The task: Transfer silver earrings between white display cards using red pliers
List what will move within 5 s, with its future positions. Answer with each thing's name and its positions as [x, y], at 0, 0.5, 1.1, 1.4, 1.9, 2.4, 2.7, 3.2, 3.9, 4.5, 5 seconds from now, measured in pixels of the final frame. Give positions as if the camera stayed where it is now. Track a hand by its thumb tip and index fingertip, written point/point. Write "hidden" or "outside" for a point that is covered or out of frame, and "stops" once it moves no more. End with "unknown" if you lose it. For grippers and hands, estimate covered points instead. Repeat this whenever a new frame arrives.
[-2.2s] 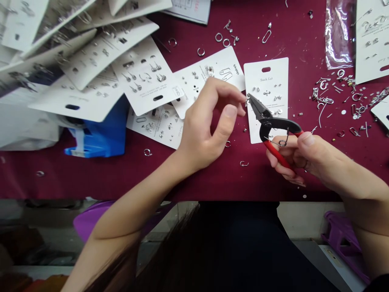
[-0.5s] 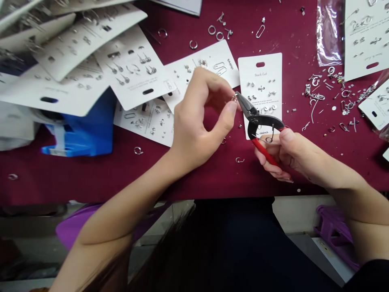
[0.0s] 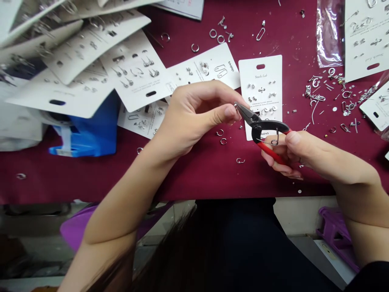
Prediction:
red-handled pliers: [260, 129] [260, 128] [258, 130] [259, 137] [259, 138] [258, 138] [262, 139] [259, 141] [268, 146] [271, 142] [273, 143]
silver hoop earring: [236, 106] [236, 106] [235, 109] [233, 115] [233, 117] [234, 119] [233, 118] [232, 121] [235, 129] [240, 133] [241, 138]
left hand: [247, 113]/[248, 107] [246, 110]/[249, 103] [241, 110]/[241, 120] [242, 122]/[232, 131] [246, 122]/[236, 135] [247, 123]/[228, 137] [239, 120]/[243, 134] [235, 129]/[226, 140] [246, 138]/[252, 120] [245, 138]/[249, 122] [240, 137]/[244, 129]
right hand: [277, 131]/[270, 166] [280, 129]/[273, 167] [278, 129]/[271, 168] [282, 134]/[273, 174] [281, 134]/[272, 173] [281, 139]/[273, 175] [289, 135]/[277, 178] [285, 140]/[276, 182] [273, 167]/[268, 155] [272, 166]/[263, 139] [267, 161]/[265, 133]

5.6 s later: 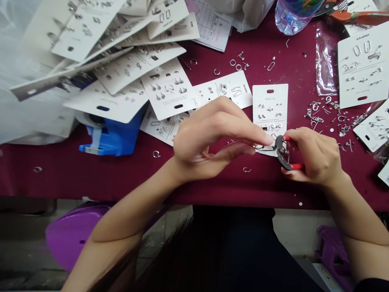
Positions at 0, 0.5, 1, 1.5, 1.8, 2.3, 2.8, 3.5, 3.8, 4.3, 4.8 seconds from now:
red-handled pliers: [282, 152] [283, 152] [283, 150] [353, 83] [333, 94] [340, 97] [326, 108] [330, 107] [317, 106] [329, 104] [327, 106]
silver hoop earring: [257, 146] [257, 144] [244, 128] [231, 132] [226, 133] stops
silver hoop earring: [233, 62] [233, 62] [233, 62] [233, 62] [233, 62] hidden hidden [290, 162] [291, 158] [287, 153] [283, 147]
left hand: [265, 151]/[269, 145] [262, 147]/[272, 144] [250, 137]/[250, 116] [241, 113]/[244, 115] [231, 88]/[233, 89] [231, 62]/[228, 58] [234, 65]/[230, 62] [280, 158]/[277, 156] [279, 161]/[279, 157] [294, 158]/[278, 151] [289, 153]/[282, 146]
right hand: [273, 173]/[274, 143] [275, 178]/[280, 142] [278, 165]/[281, 140] [349, 108]/[318, 111] [330, 115]/[309, 100] [341, 120]/[312, 114] [329, 124]/[310, 124] [280, 161]/[287, 144] [277, 160]/[282, 145] [291, 151]/[291, 145] [294, 147]/[290, 148]

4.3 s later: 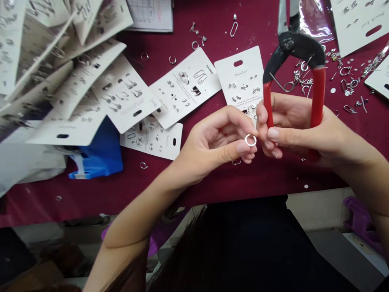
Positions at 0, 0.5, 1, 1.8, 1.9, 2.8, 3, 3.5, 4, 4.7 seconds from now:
red-handled pliers: [294, 50] [291, 54] [260, 106] [257, 113] [257, 114] [260, 116] [259, 116] [257, 123] [254, 135] [263, 125]
silver hoop earring: [250, 140] [244, 133] [213, 86] [223, 96] [224, 97] [224, 101] [224, 101] [219, 107] [217, 119] [205, 106]
left hand: [262, 145]/[250, 138] [252, 140]/[246, 132] [217, 95]/[203, 82] [229, 108]/[215, 92] [230, 112]/[215, 94] [228, 110]/[220, 91] [228, 111]/[221, 94] [213, 98]/[223, 107] [211, 117]/[221, 137] [190, 98]/[199, 124]
right hand: [256, 136]/[265, 126] [258, 130]/[265, 129] [267, 123]/[273, 131] [261, 131]/[270, 135] [260, 131]/[269, 135] [258, 134]/[271, 131] [258, 133]/[272, 132] [264, 138]/[273, 143] [269, 150]/[271, 159] [301, 139]/[265, 160]

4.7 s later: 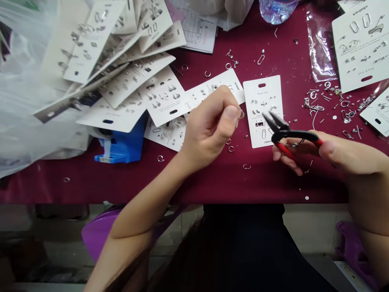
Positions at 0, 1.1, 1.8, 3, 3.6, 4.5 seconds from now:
red-handled pliers: [283, 136] [269, 135] [270, 134] [268, 142] [269, 141] [265, 139]
silver hoop earring: [238, 116] [248, 114] [249, 113] [245, 124] [245, 123] [243, 118]
left hand: [244, 110]/[235, 129] [250, 113]/[260, 117] [256, 118]/[260, 111] [254, 136]/[249, 137] [249, 130]/[249, 132] [240, 122]/[240, 134]
right hand: [317, 149]/[278, 165] [296, 143]/[273, 166] [297, 141]/[273, 165] [290, 151]/[280, 172] [287, 154]/[280, 169] [275, 151]/[275, 169]

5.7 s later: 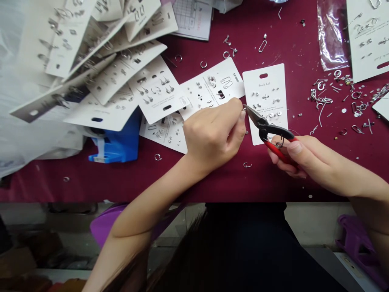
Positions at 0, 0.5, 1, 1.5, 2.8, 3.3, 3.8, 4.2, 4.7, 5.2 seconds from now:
red-handled pliers: [267, 131] [269, 132] [267, 130] [266, 129] [272, 133] [278, 128] [314, 70] [297, 108] [269, 133] [269, 134]
silver hoop earring: [244, 107] [245, 111] [243, 105] [242, 104] [248, 113] [248, 109] [249, 117] [236, 101] [240, 101] [242, 107]
left hand: [240, 112]/[236, 126] [242, 115]/[237, 133] [240, 109]/[234, 125] [238, 107]/[233, 125] [243, 114]/[235, 138] [246, 107]/[231, 134] [247, 110]/[236, 142] [232, 103]/[222, 136] [231, 103]/[222, 134] [239, 110]/[230, 135]
right hand: [281, 139]/[280, 167] [278, 145]/[286, 165] [286, 134]/[266, 167] [287, 136]/[266, 167] [277, 143]/[291, 165] [301, 137]/[295, 164] [305, 86]/[317, 69] [328, 132]/[274, 133] [281, 153]/[260, 150] [280, 150]/[263, 155]

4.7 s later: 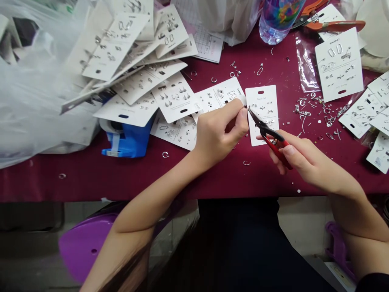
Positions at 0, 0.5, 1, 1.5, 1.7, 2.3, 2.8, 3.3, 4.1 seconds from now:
red-handled pliers: [266, 132] [266, 133] [265, 129] [267, 130] [266, 130] [264, 130] [261, 132] [261, 130] [298, 112]
left hand: [241, 109]/[232, 131] [246, 114]/[237, 133] [258, 110]/[261, 113] [261, 119]/[251, 107] [256, 114]/[255, 109] [252, 115]/[247, 107] [253, 114]/[246, 115] [249, 117]/[247, 120] [252, 110]/[235, 103]
right hand: [276, 144]/[258, 147] [275, 142]/[261, 151] [271, 148]/[261, 142] [271, 147]/[262, 142] [269, 147]/[261, 142] [268, 147]/[260, 141] [265, 148]/[257, 140] [268, 140]/[266, 157] [312, 121]/[290, 109]

